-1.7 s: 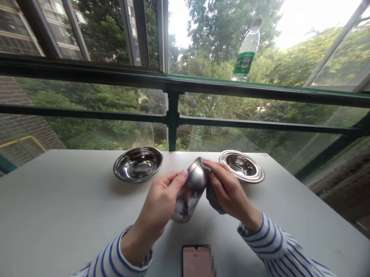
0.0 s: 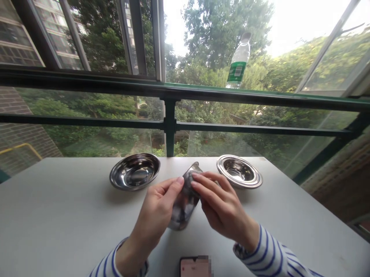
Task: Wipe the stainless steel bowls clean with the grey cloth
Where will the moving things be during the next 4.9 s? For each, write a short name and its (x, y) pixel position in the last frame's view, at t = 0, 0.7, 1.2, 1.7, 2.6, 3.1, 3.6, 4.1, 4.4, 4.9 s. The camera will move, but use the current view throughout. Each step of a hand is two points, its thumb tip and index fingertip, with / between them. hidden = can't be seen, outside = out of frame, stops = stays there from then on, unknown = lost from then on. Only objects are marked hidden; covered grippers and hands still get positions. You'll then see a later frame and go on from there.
grey cloth: (194, 187) (201, 188) (196, 189) (194, 190) (199, 192) (198, 192) (200, 191) (200, 193) (208, 200) (205, 201)
left hand: (186, 180)/(188, 195) (189, 182)/(194, 193) (189, 182)/(191, 187) (186, 181)/(187, 195) (177, 173)/(180, 183) (181, 176)/(186, 185) (186, 180)/(190, 187) (185, 179)/(189, 182) stops
right hand: (205, 198)/(192, 182) (207, 194)/(194, 179) (203, 195)/(191, 181) (202, 198)/(190, 185) (199, 206)/(186, 189) (197, 211)/(184, 195) (199, 207)/(186, 192) (198, 208)/(185, 192) (207, 189)/(198, 175) (204, 195)/(194, 178)

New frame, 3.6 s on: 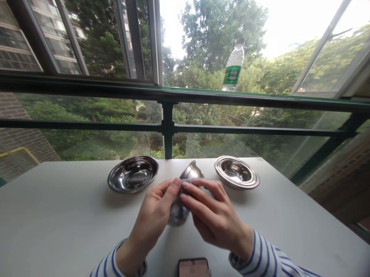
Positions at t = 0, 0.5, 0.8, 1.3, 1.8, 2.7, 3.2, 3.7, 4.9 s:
grey cloth: (198, 192) (197, 194) (205, 201) (202, 202) (200, 200) (195, 190) (212, 202) (212, 201) (206, 190)
left hand: (183, 182)/(188, 189) (182, 181)/(186, 184) (181, 181)/(186, 183) (182, 182)/(186, 181) (180, 180)/(183, 180) (184, 184)/(188, 186) (178, 178)/(182, 187) (176, 176)/(180, 183) (175, 178)/(177, 190)
right hand: (196, 208)/(183, 193) (195, 210)/(183, 194) (204, 190)/(195, 177) (201, 196)/(191, 180) (201, 197)/(189, 182) (201, 200)/(189, 185) (210, 181)/(200, 169) (212, 180)/(201, 167) (199, 203)/(186, 188)

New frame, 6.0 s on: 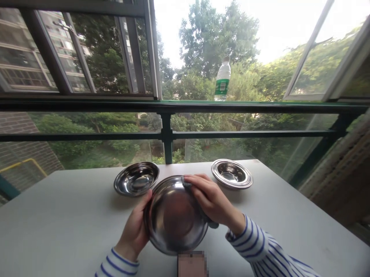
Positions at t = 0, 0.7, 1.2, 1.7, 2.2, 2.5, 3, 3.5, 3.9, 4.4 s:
deep stainless steel bowl: (177, 215) (167, 204) (170, 205) (168, 205) (169, 208) (168, 209) (169, 210) (168, 213) (166, 212) (170, 212)
grey cloth: (205, 204) (192, 209) (198, 225) (210, 210) (193, 221) (188, 230) (176, 218) (175, 220) (177, 216) (176, 219)
left hand: (154, 193)/(163, 189) (144, 196)/(152, 189) (147, 196)/(155, 189) (146, 196)/(152, 190) (148, 197)/(155, 191) (146, 198)/(154, 192) (146, 199)/(154, 193) (146, 201)/(152, 196) (145, 201)/(152, 196) (149, 201)/(156, 195)
right hand: (194, 188)/(182, 180) (188, 230)/(174, 219) (202, 216)/(188, 207) (213, 201)/(203, 175) (198, 224)/(185, 213) (196, 239)/(181, 221) (183, 233)/(169, 227) (180, 240)/(169, 231) (182, 235)/(171, 224) (181, 238)/(172, 228)

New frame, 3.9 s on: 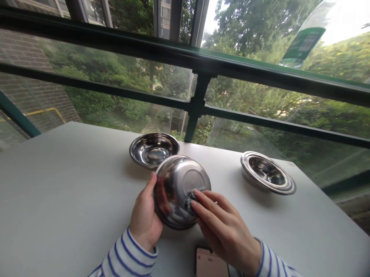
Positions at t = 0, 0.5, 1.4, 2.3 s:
deep stainless steel bowl: (182, 192) (187, 194) (189, 204) (191, 206)
grey cloth: (197, 201) (196, 204) (197, 207) (207, 186)
left hand: (160, 175)/(168, 171) (165, 176)/(173, 171) (171, 180)/(180, 178) (173, 182)/(183, 179)
right hand: (200, 223)/(190, 209) (200, 227)/(190, 213) (200, 227)/(189, 213) (204, 203)/(193, 191)

